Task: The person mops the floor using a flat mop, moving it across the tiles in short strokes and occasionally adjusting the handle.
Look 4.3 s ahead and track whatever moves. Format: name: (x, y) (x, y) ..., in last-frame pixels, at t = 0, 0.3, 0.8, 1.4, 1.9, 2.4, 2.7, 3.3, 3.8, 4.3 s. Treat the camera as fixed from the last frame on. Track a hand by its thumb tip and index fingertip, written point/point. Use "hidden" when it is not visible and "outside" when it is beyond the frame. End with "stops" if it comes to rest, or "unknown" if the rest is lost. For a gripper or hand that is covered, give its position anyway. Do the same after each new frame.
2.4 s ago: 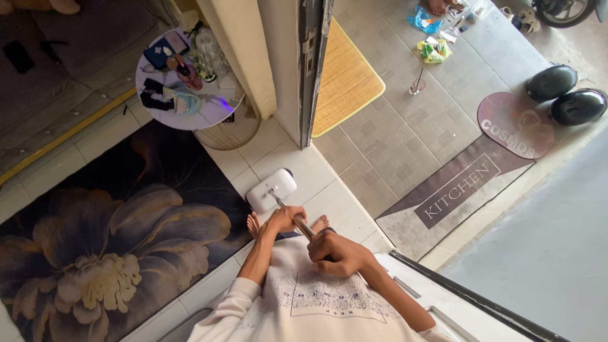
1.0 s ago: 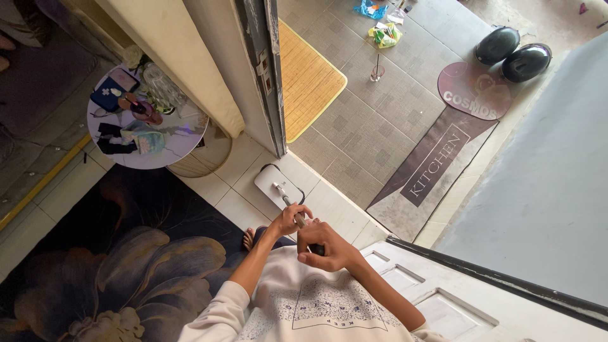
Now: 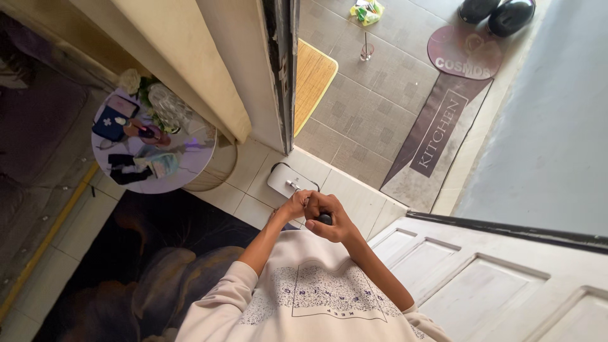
white flat mop with metal handle: (292, 184) (288, 178) (269, 170) (260, 168) (272, 167) (309, 170) (351, 182) (373, 182) (359, 176) (337, 175)
left hand: (316, 207)/(317, 201) (304, 206)/(306, 203) (291, 196)/(293, 194) (294, 201)/(293, 200) (300, 197)/(299, 197) (323, 207)/(330, 205) (354, 221)/(362, 213) (372, 219)/(377, 213) (362, 207)/(359, 205) (332, 204)/(330, 205)
right hand: (309, 224)/(321, 219) (280, 219)/(297, 211) (269, 217)/(290, 217) (286, 221)/(300, 228) (296, 215)/(303, 219) (343, 220)/(345, 223) (384, 229)/(385, 233) (412, 217)/(419, 222) (393, 201)/(400, 206) (316, 198)/(331, 198)

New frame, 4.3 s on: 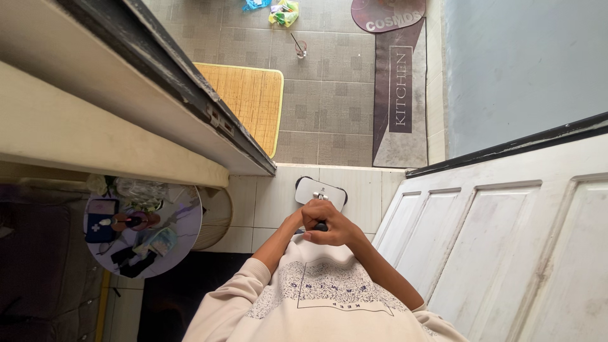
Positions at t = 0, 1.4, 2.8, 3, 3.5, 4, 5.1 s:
white flat mop with metal handle: (320, 194) (353, 187) (260, 217) (260, 219) (305, 209) (360, 207) (336, 278)
left hand: (332, 218)/(331, 220) (375, 219)/(382, 216) (301, 236)/(303, 230) (305, 240)/(310, 235) (327, 251)/(329, 249) (342, 256)/(339, 251) (319, 327)/(319, 317)
right hand: (306, 237)/(322, 227) (409, 234)/(418, 234) (320, 267)/(323, 264) (327, 273)/(333, 272) (337, 312)/(341, 313) (311, 337)/(315, 328) outside

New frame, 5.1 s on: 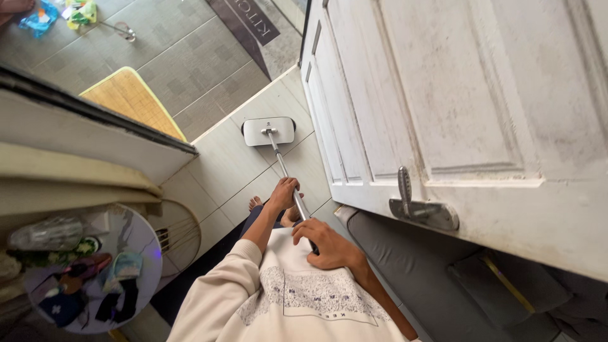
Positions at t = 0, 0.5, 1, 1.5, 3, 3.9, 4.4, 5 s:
white flat mop with metal handle: (269, 133) (255, 182) (247, 241) (271, 253) (217, 180) (298, 177) (288, 150) (272, 95)
left hand: (304, 194)/(298, 187) (287, 230)/(287, 224) (300, 280)/(290, 273) (324, 302)/(313, 293) (272, 240)/(271, 230) (341, 250)/(344, 242) (325, 230)/(327, 226) (308, 175)/(313, 172)
right hand: (312, 255)/(299, 244) (285, 312)/(271, 303) outside outside/(342, 338) (279, 282)/(280, 288) (368, 298)/(357, 291) (352, 277)/(348, 272) (325, 215)/(320, 208)

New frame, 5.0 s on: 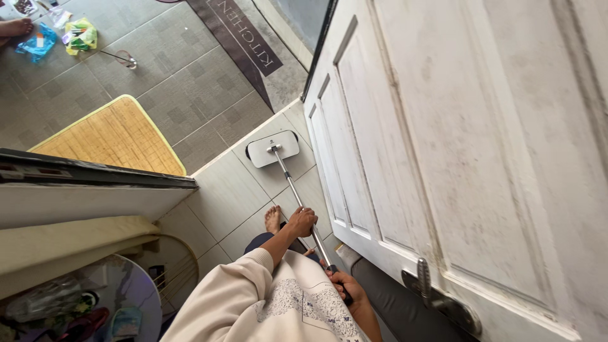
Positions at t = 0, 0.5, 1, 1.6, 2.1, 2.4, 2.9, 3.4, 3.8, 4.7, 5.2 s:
white flat mop with metal handle: (274, 149) (266, 139) (226, 162) (214, 182) (219, 187) (228, 191) (269, 234) (280, 250) (238, 215) (254, 208) (272, 188)
left hand: (311, 229)/(315, 224) (315, 213)/(314, 206) (307, 221)/(301, 215) (299, 229)/(292, 223) (305, 238)/(298, 231) (313, 252)/(306, 245) (354, 310)/(349, 300) (359, 338)/(357, 325) (310, 300)/(309, 290) (306, 303)/(311, 297) (300, 286)/(305, 282)
right hand: (330, 277)/(324, 269) (326, 242)/(323, 243) (321, 235)/(322, 241) (315, 238)/(319, 255) (327, 247)/(328, 254) (353, 263)/(347, 267) (398, 330)/(390, 341) outside (335, 325)/(328, 313) (336, 341)/(321, 325) (323, 338)/(311, 324)

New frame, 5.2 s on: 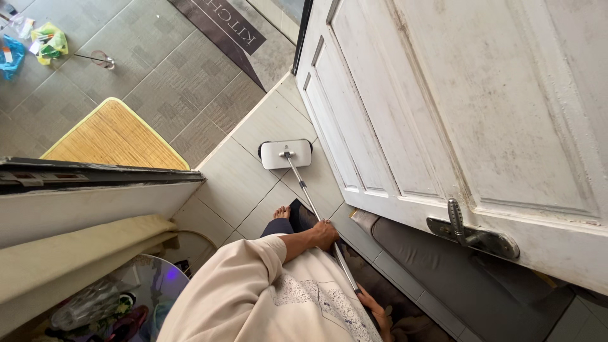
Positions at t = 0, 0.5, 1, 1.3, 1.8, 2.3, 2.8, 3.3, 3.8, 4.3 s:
white flat mop with metal handle: (286, 155) (289, 118) (275, 120) (254, 159) (246, 223) (220, 231) (261, 216) (307, 160) (301, 128) (252, 156)
left hand: (328, 247)/(332, 243) (335, 198)/(336, 190) (341, 174)/(340, 165) (341, 187)/(334, 180) (341, 220)/(331, 212) (314, 218)/(309, 214) (340, 217)/(340, 211) (366, 201)/(370, 194) (363, 156)/(352, 159) (317, 160)/(309, 160)
right hand: (362, 287)/(347, 277) (354, 230)/(353, 214) (372, 205)/(363, 180) (378, 205)/(359, 184) (369, 217)/(357, 207) (346, 220)/(349, 225) (377, 228)/(358, 237) (395, 220)/(383, 211) (376, 174)/(370, 182) (322, 133)/(327, 151)

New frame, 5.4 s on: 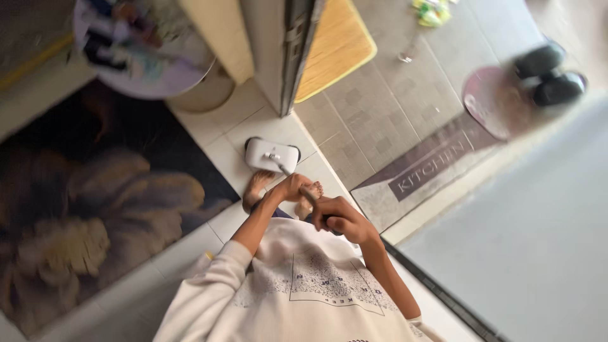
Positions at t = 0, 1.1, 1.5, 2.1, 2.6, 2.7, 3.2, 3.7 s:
white flat mop with metal handle: (273, 157) (266, 161) (267, 164) (252, 166) (237, 123) (236, 123) (256, 164) (285, 188)
left hand: (313, 190)/(304, 189) (332, 178)/(322, 183) (336, 184)/(326, 187) (319, 189)/(312, 194) (306, 172)/(297, 171) (306, 174)/(295, 170) (328, 185)/(316, 190) (346, 197)/(333, 205)
right hand: (332, 221)/(324, 227) (342, 242)/(341, 240) (345, 253)/(344, 249) (333, 260)/(333, 259) (325, 231)/(319, 231) (322, 228)/(317, 229) (345, 239)/(337, 241) (367, 259)/(355, 259)

